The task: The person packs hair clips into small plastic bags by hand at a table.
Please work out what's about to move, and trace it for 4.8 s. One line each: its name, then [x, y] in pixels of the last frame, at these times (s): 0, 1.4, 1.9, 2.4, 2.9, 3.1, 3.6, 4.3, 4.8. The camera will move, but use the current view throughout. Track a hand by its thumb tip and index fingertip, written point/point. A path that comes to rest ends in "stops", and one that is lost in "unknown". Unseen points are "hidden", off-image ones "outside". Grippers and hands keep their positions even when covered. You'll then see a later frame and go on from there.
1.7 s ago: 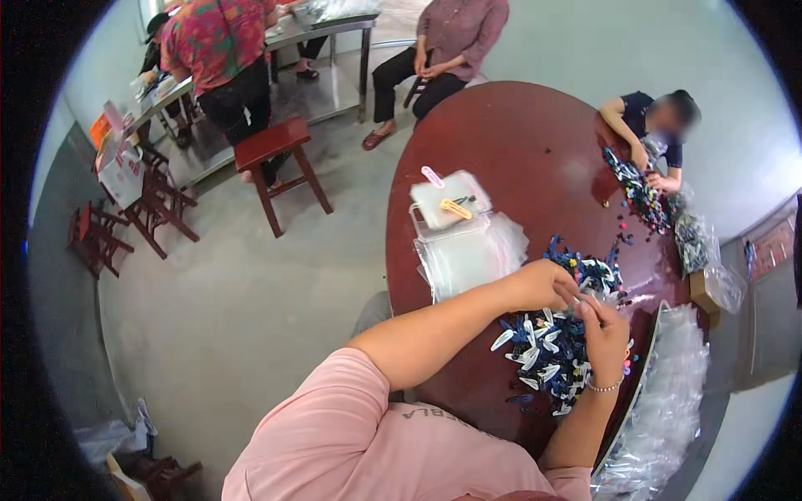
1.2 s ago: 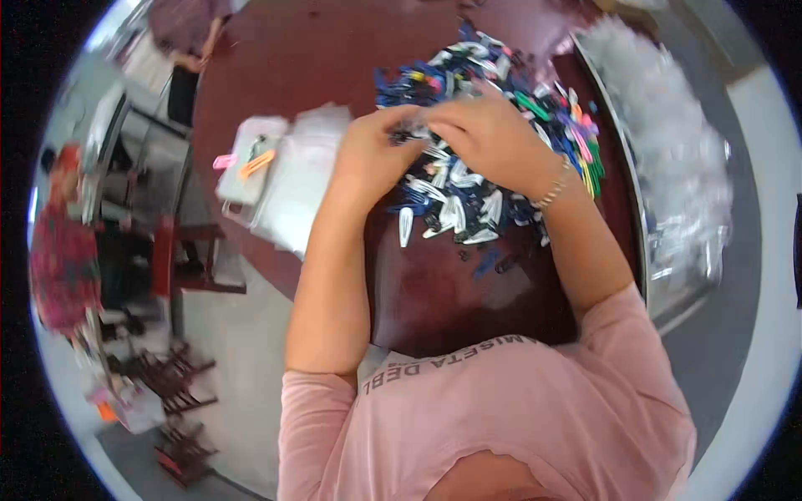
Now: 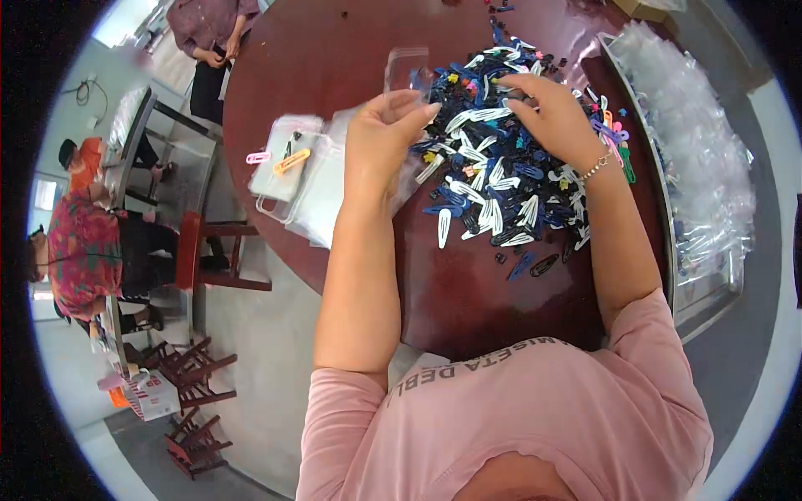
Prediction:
small clear plastic bag: [407, 78] [400, 78] [410, 78] [396, 76] [439, 91] [446, 93] [449, 96] [459, 94] [429, 80]
black hair clip: hidden hidden hidden hidden hidden [483, 155] [508, 92] hidden hidden
left hand: [435, 109]/[418, 96] [430, 106]/[412, 97] [438, 109]/[424, 100] [423, 101]/[412, 95] [456, 121]/[444, 108] [462, 122]/[451, 109] [472, 127]/[461, 112] [483, 131]/[476, 121] [458, 112]/[452, 107]
right hand: [511, 100]/[502, 82] [467, 229]/[444, 202] [532, 134]/[524, 112] [452, 146]/[431, 130] [482, 162]/[477, 147] [487, 167]/[480, 152] [511, 98]/[503, 88] [521, 83]/[514, 74] [526, 143]/[522, 133]

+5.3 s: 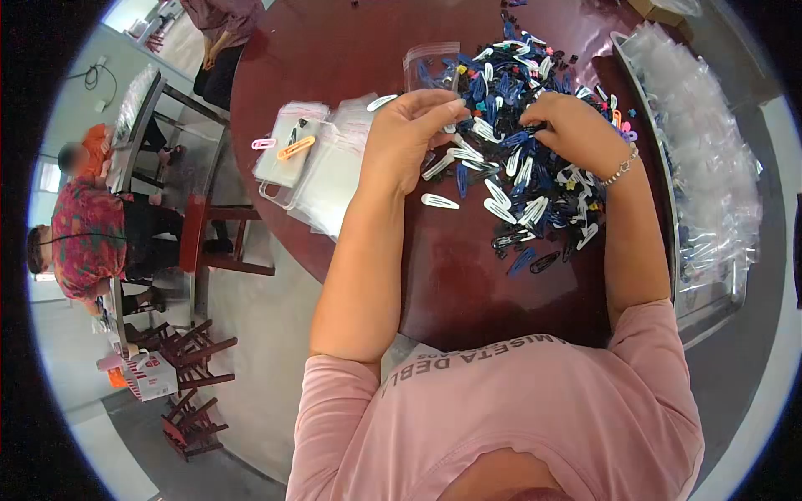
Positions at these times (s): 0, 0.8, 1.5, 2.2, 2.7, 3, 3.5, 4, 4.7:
small clear plastic bag: [432, 71] [436, 72] [440, 73] [445, 76] [491, 100] [485, 102] [554, 83] [756, 270] hidden
left hand: [459, 105]/[453, 98] [458, 104]/[455, 99] [462, 107]/[456, 100] [462, 111]/[455, 102] [488, 139]/[486, 124] [492, 141]/[486, 125] [501, 133]/[501, 119] [596, 275]/[618, 253] unknown
right hand: [540, 129]/[537, 122] [502, 138]/[495, 125] [500, 131]/[502, 112] [514, 101]/[510, 88] [533, 82]/[520, 68] [514, 89]/[508, 65] [583, 84]/[582, 80] [768, 275]/[765, 276] [700, 260]/[715, 233]

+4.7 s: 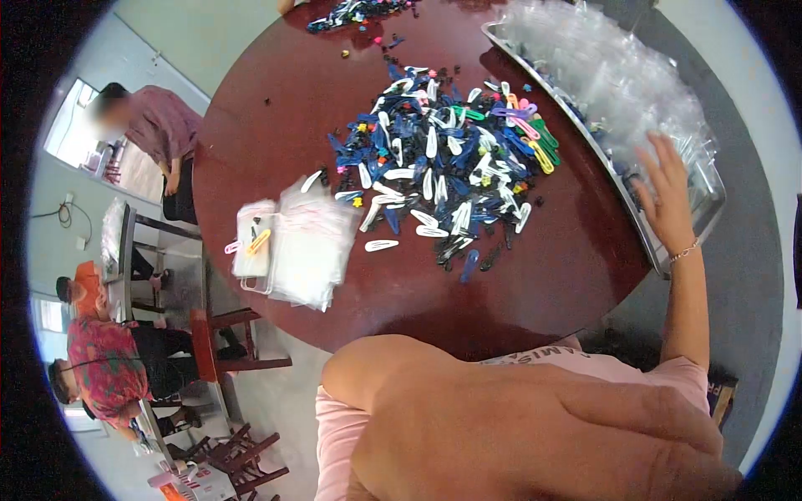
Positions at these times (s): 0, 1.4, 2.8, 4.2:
left hand: outside/[613, 391] outside/[657, 360] [332, 262]/[312, 249] [323, 255]/[319, 249]
right hand: [643, 180]/[641, 147] [677, 196]/[677, 169] [419, 219]/[383, 199] [404, 228]/[389, 221]

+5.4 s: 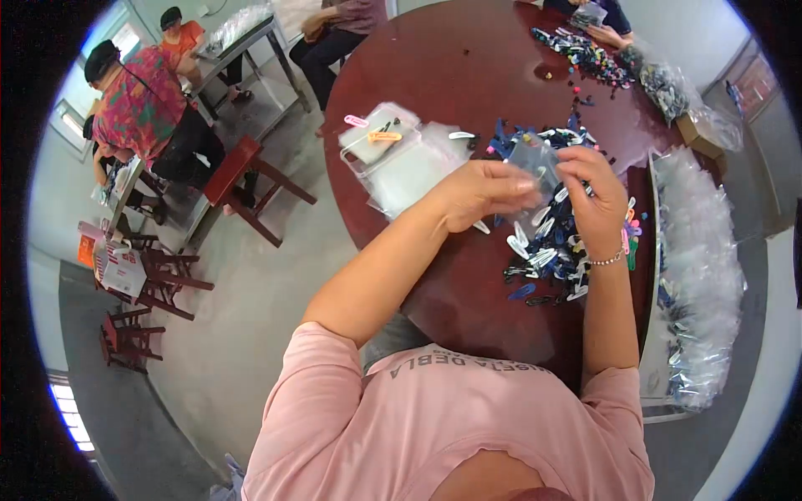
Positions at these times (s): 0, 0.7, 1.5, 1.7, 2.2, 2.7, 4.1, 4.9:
small clear plastic bag: [534, 169] [547, 165] [538, 183] [542, 179] [545, 190] [526, 193] [541, 187] [548, 228]
left hand: [525, 179]/[532, 179] [530, 186]/[527, 186] [525, 191]/[523, 186] [525, 190]/[522, 183] [529, 197]/[539, 150] [534, 207]/[549, 171] [534, 227]/[551, 206] [528, 250]/[545, 237]
right hand: [565, 173]/[564, 168] [553, 179]/[557, 153] [550, 187]/[551, 178] [555, 183]/[554, 180] [553, 183]/[551, 178] [541, 208]/[536, 196] [534, 211]/[529, 205] [495, 167]/[480, 158]

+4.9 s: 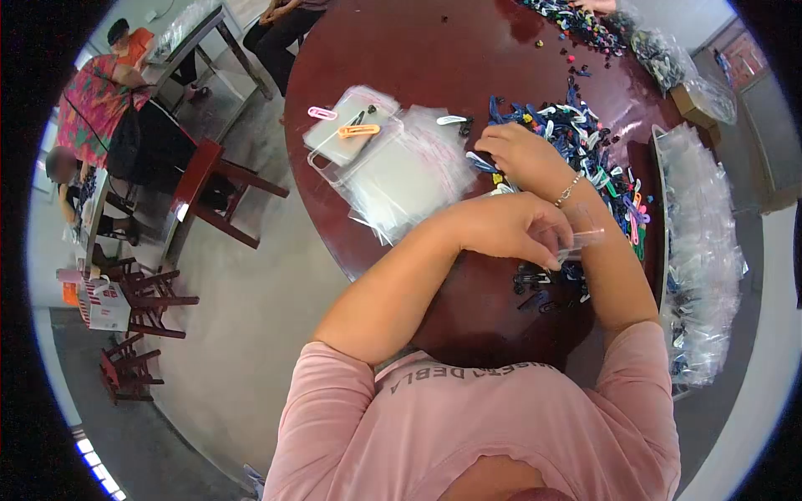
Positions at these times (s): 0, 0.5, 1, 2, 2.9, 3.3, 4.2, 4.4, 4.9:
small clear plastic bag: [573, 244] [544, 160] [544, 172] [505, 129] [506, 129] [517, 136] [546, 169] [547, 174] [554, 171]
dark blue snap hair clip: hidden hidden hidden hidden hidden [560, 164] [559, 159] [559, 172] [555, 184]
left hand: [549, 267]/[565, 249] [552, 197]/[551, 179] [553, 211]/[555, 190] [531, 155]/[528, 139] [531, 160]/[527, 142] [539, 170]/[533, 151] [553, 208]/[559, 186] [546, 209]/[552, 191] [555, 204]/[560, 186]
right hand: [496, 158]/[478, 148] [577, 149]/[575, 130] [566, 174]/[564, 156] [570, 192]/[570, 177] [551, 163]/[556, 151] [556, 165]/[560, 159] [573, 180]/[567, 163] [576, 189]/[570, 174] [574, 184]/[572, 158]

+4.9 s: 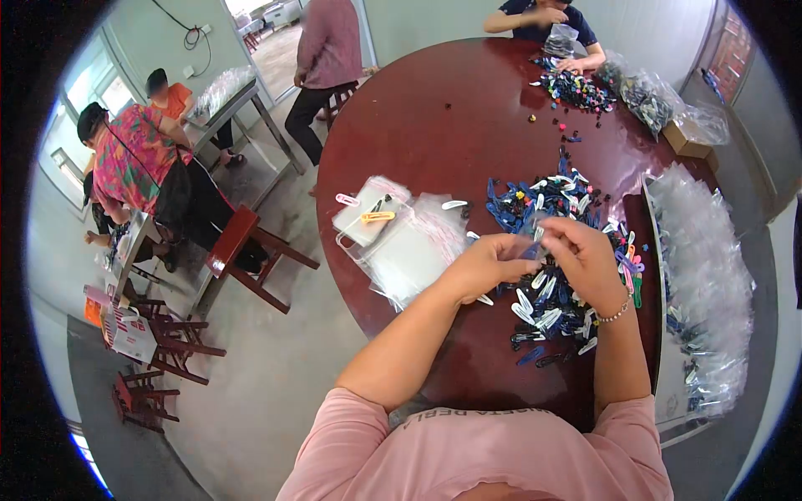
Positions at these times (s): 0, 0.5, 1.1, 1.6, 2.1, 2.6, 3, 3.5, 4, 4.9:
small clear plastic bag: [531, 240] [527, 235] [526, 220] [545, 224] [629, 264] [721, 399] [697, 369] hidden hidden hidden
dark blue snap hair clip: [533, 252] [533, 248] [537, 244] [537, 241] [650, 338] [708, 404] [690, 368] hidden hidden hidden
left hand: [535, 269]/[542, 252] [533, 255]/[538, 249] [529, 257]/[528, 250] [531, 254]/[532, 249] [536, 259]/[539, 260] [552, 281]/[554, 277] [548, 275]/[551, 272] [545, 273]/[544, 269] [511, 233]/[510, 225] [493, 222]/[490, 216]
right hand: [546, 249]/[544, 228] [541, 240]/[540, 236] [547, 233]/[544, 237] [541, 234]/[542, 229] [645, 257]/[647, 263] [727, 401]/[723, 401] [706, 362]/[706, 363] [683, 332]/[696, 313] [454, 305]/[444, 284] [471, 291]/[462, 278]

